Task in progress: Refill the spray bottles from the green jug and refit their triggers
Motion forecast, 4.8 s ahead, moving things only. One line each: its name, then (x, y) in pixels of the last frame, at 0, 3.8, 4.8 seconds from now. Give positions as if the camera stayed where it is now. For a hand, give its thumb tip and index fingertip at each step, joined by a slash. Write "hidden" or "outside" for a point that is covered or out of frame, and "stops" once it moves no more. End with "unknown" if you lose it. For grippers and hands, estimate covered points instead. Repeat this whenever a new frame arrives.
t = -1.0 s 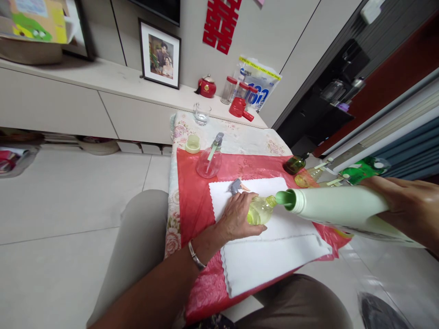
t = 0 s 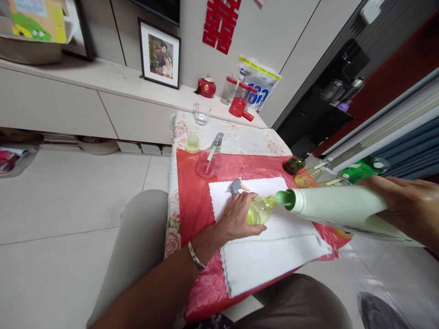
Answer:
pale green detergent jug: (350, 208) hidden (309, 173)

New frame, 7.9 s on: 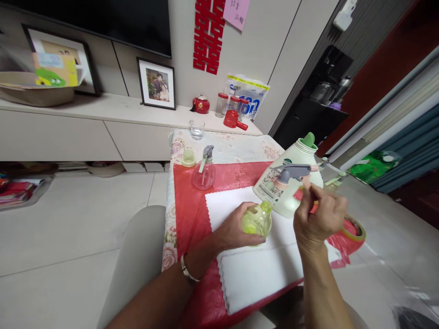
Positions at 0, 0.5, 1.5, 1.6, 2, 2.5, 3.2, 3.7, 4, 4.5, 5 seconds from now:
yellow spray bottle: (257, 221) (249, 211) (245, 212) (245, 213) (248, 215) (247, 216) (247, 217) (248, 220) (247, 219) stops
grey and peach spray trigger: (294, 172) (275, 187) (271, 195) (270, 195) (264, 194) (261, 194) (260, 195) (259, 195) (257, 196) (255, 195) (252, 196)
left hand: (264, 242)/(259, 207) (256, 228)/(249, 197) (257, 214)/(249, 193) (258, 209)/(252, 191) (258, 203)/(257, 198) (256, 204)/(254, 199) (254, 203)/(254, 200) (251, 199)/(255, 203) (250, 198)/(249, 193) (248, 197)/(249, 196) (249, 199)/(248, 197)
right hand: (307, 191)/(307, 187) (286, 205)/(290, 202) (282, 211)/(285, 209) (281, 212)/(285, 210) (275, 212)/(277, 210) (273, 210)/(276, 210) (261, 205)/(250, 202) (256, 202)/(250, 197) (255, 204)/(252, 196) (250, 205)/(252, 194) (248, 204)/(251, 194)

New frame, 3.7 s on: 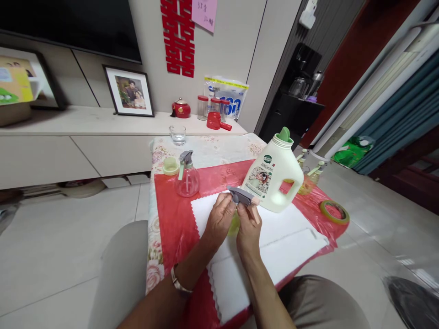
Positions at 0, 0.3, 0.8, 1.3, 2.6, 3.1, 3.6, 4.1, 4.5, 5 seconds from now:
left hand: (235, 200)/(240, 203) (233, 200)/(233, 194) (231, 199)/(234, 197) (232, 200)/(233, 198) (227, 198)/(231, 194) (228, 200)/(230, 195) (230, 202)/(235, 200) (234, 204)/(233, 197) (231, 201)/(233, 201) (233, 204)/(235, 197)

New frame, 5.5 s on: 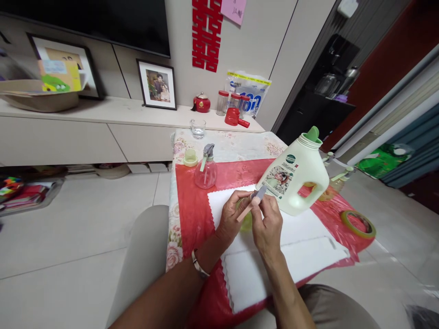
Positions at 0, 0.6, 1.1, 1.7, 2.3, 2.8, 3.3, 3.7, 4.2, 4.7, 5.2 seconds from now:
left hand: (250, 199)/(253, 195) (251, 199)/(253, 198) (251, 197)/(258, 199) (251, 198)/(254, 198) (249, 200)/(256, 199) (256, 202)/(254, 195) (252, 198)/(258, 197) (259, 203)/(260, 197) (258, 199)/(257, 196) (246, 195)/(257, 199) (241, 200)/(249, 195)
right hand: (254, 201)/(251, 196) (250, 203)/(254, 203) (251, 203)/(254, 200) (248, 202)/(254, 199) (249, 198)/(257, 203) (246, 203)/(257, 205) (252, 206)/(257, 202) (250, 207)/(257, 204) (252, 206)/(258, 198) (249, 206)/(257, 201) (240, 217)/(252, 198)

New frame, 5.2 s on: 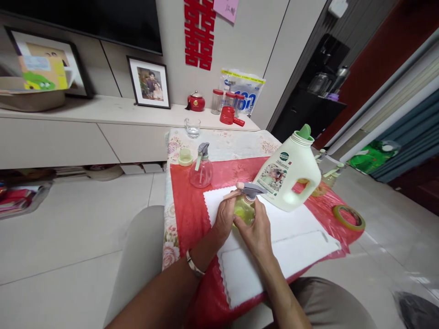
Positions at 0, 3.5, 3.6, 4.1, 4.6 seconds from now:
yellow spray bottle: (244, 212) (328, 204) stops
grey and peach spray trigger: (252, 190) (353, 190) stops
pink spray bottle with grey and green trigger: (201, 172) (212, 165) (227, 172) (260, 217) (257, 214)
left hand: (237, 198)/(245, 193) (220, 177)/(204, 160) (234, 186)/(219, 167) (265, 236)/(258, 201) (263, 234)/(255, 200)

